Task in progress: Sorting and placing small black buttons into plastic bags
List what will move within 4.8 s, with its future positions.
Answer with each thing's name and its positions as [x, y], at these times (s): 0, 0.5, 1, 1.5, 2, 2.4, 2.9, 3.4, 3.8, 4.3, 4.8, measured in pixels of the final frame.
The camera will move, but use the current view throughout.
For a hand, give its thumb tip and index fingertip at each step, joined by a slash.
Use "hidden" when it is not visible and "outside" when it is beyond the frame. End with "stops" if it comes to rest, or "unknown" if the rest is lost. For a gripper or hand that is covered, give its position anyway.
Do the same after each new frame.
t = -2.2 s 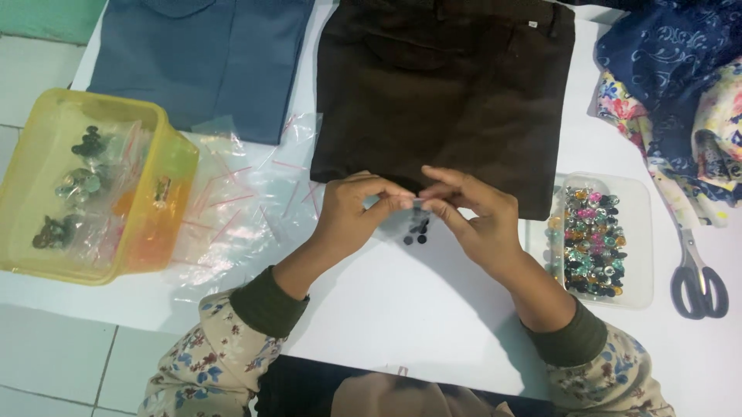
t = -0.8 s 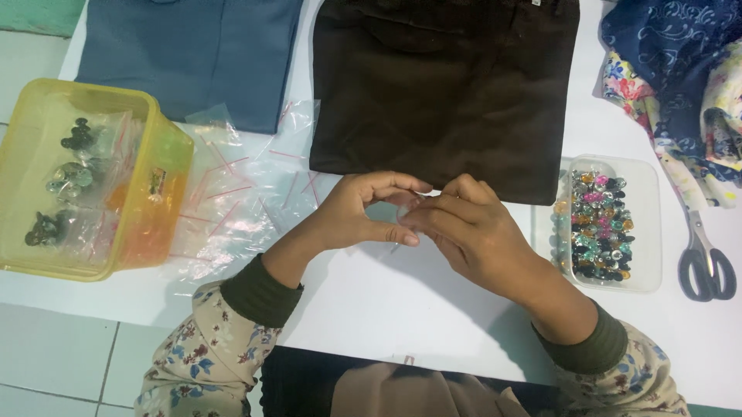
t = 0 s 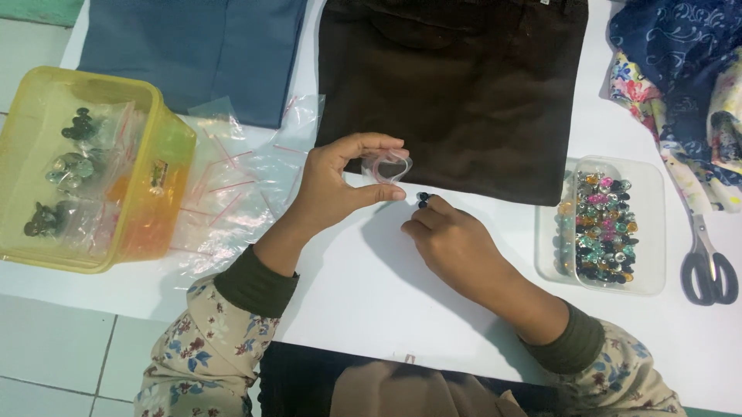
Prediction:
small clear zip bag: [387, 167] [407, 198] [394, 173] [400, 185] [402, 185] [393, 173] [403, 192] [393, 167] [390, 166] [412, 193] [396, 171]
small black button: hidden hidden [429, 224] [424, 204] hidden hidden hidden hidden hidden hidden hidden
small black button: [421, 215] [421, 215] [421, 215] [421, 215] [421, 215] [426, 207] [434, 194] hidden hidden hidden hidden
left hand: [408, 199]/[400, 146] [425, 231]/[428, 178] [415, 202]/[411, 154] [421, 211]/[419, 161] [425, 211]/[420, 161] [418, 197]/[410, 151] [430, 218]/[426, 170] [415, 187]/[403, 143] [415, 187]/[401, 143] [431, 223]/[428, 173] [420, 191]/[407, 147]
right hand: [420, 232]/[415, 232] [427, 206]/[419, 198] [439, 226]/[431, 222] [436, 214]/[433, 208] [448, 193]/[447, 183] [426, 219]/[419, 214] [435, 195]/[432, 187] [438, 213]/[436, 207] [433, 216]/[432, 207] [436, 199]/[438, 181] [431, 208]/[425, 201]

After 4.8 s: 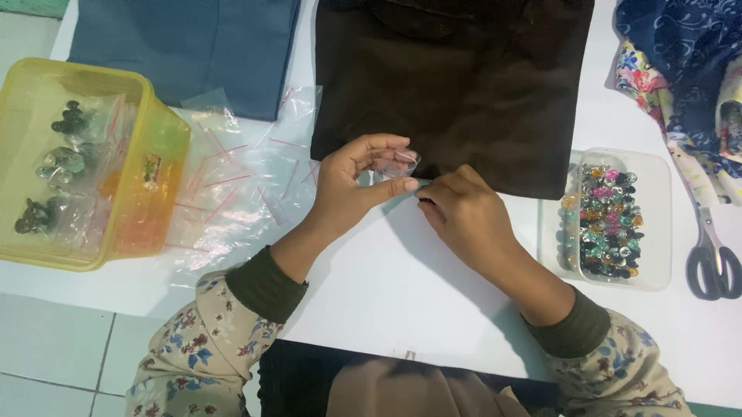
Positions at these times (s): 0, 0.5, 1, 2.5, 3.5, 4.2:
small clear zip bag: [394, 166] [395, 168] [397, 172] [397, 168] [397, 162] [417, 187]
left hand: [419, 186]/[405, 141] [421, 191]/[410, 144] [423, 193]/[414, 148] [420, 186]/[412, 146] [411, 173]/[401, 125] [427, 208]/[416, 154]
right hand: [430, 203]/[424, 195] [434, 181]/[430, 177] [437, 187]/[438, 179] [441, 194]/[440, 188] [428, 191]/[425, 180] [439, 179]/[438, 172]

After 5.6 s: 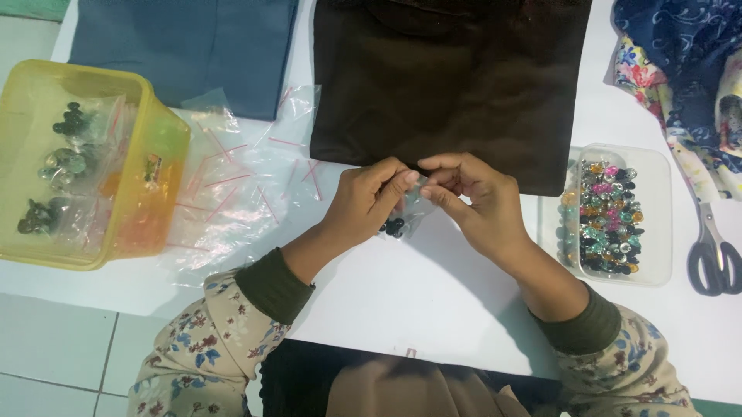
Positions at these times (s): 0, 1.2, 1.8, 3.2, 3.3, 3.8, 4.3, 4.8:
small clear zip bag: [405, 211] [186, 232] [18, 160] hidden hidden hidden hidden hidden
left hand: [413, 172]/[411, 193] [160, 207]/[174, 199] [26, 165]/[14, 148] [271, 152]/[258, 151] [377, 153]/[378, 149] [602, 209]/[608, 208] [603, 230]/[594, 230] [599, 231]/[603, 225]
right hand: [421, 191]/[423, 164] [215, 182]/[217, 140] [74, 170]/[46, 172] [432, 157]/[425, 139] [516, 166]/[516, 146] [662, 206]/[660, 182] [646, 236]/[642, 224] [639, 241]/[636, 229]

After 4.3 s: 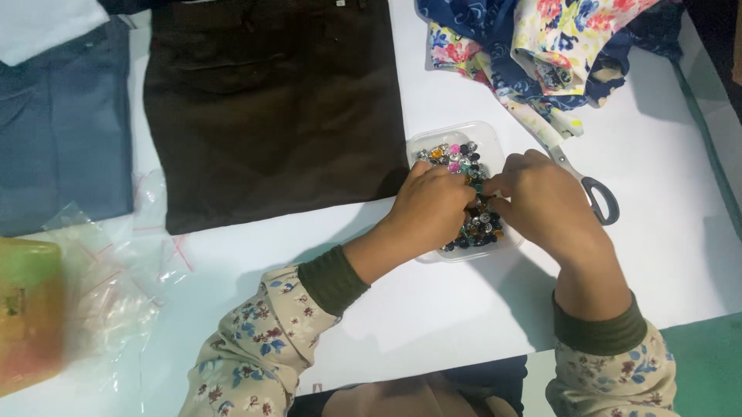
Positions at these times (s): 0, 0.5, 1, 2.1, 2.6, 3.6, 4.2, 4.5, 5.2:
small black button: hidden hidden hidden [331, 244] [318, 231] stops
left hand: [465, 207]/[457, 210] [463, 209]/[463, 203] [464, 213]/[464, 200] [305, 245]/[302, 239] [298, 243]/[297, 237] [447, 210]/[446, 216] [443, 203]/[446, 203] stops
right hand: [496, 203]/[489, 193] [494, 209]/[489, 198] [485, 211]/[486, 195] [335, 252]/[334, 240] [323, 240]/[322, 226] [494, 167]/[487, 159] [486, 183]/[485, 171] stops

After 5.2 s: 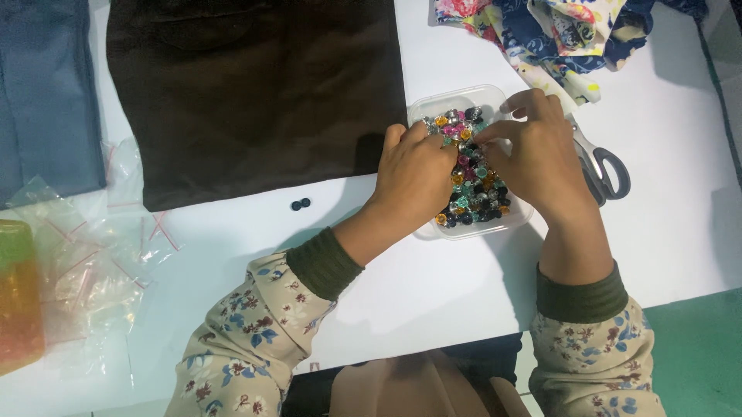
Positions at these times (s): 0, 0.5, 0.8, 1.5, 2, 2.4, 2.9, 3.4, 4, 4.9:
small black button: hidden [473, 146] [480, 110] [314, 211] stops
left hand: [442, 171]/[444, 169] [444, 167]/[445, 169] [437, 161]/[445, 174] [289, 223]/[289, 225] [286, 216]/[287, 215] [324, 238]/[334, 242] [450, 191]/[449, 188] [452, 200]/[456, 201] [457, 188]/[457, 186] [456, 183]/[460, 175]
right hand: [490, 149]/[485, 142] [480, 149]/[481, 143] [477, 110]/[488, 106] [319, 214]/[315, 205] [317, 211]/[315, 202] [386, 175]/[384, 163] [486, 164]/[485, 157] [482, 167]/[475, 158] [488, 165]/[483, 156] [474, 149]/[487, 141]

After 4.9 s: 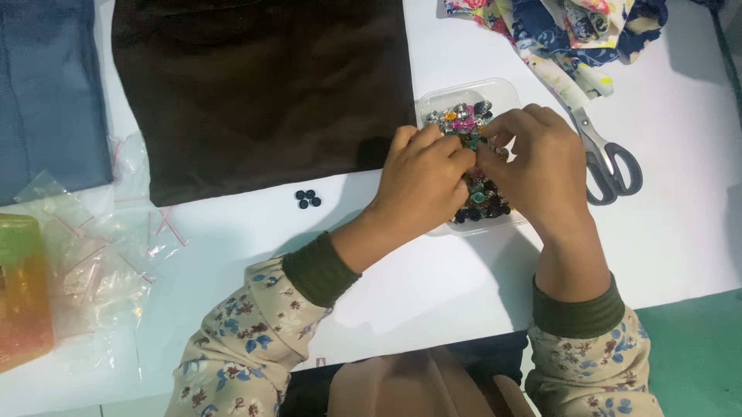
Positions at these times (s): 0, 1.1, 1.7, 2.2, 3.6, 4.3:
small black button: [481, 139] [319, 214] stops
left hand: [460, 178]/[464, 170] [299, 229]/[293, 215] [302, 222]/[298, 219] [412, 234]/[413, 232] [465, 184]/[462, 177] [296, 240]/[292, 244]
right hand: [478, 144]/[491, 135] [320, 216]/[320, 210] [327, 215]/[326, 211] [438, 177]/[437, 167] [464, 179]/[476, 170] [345, 236]/[341, 232]

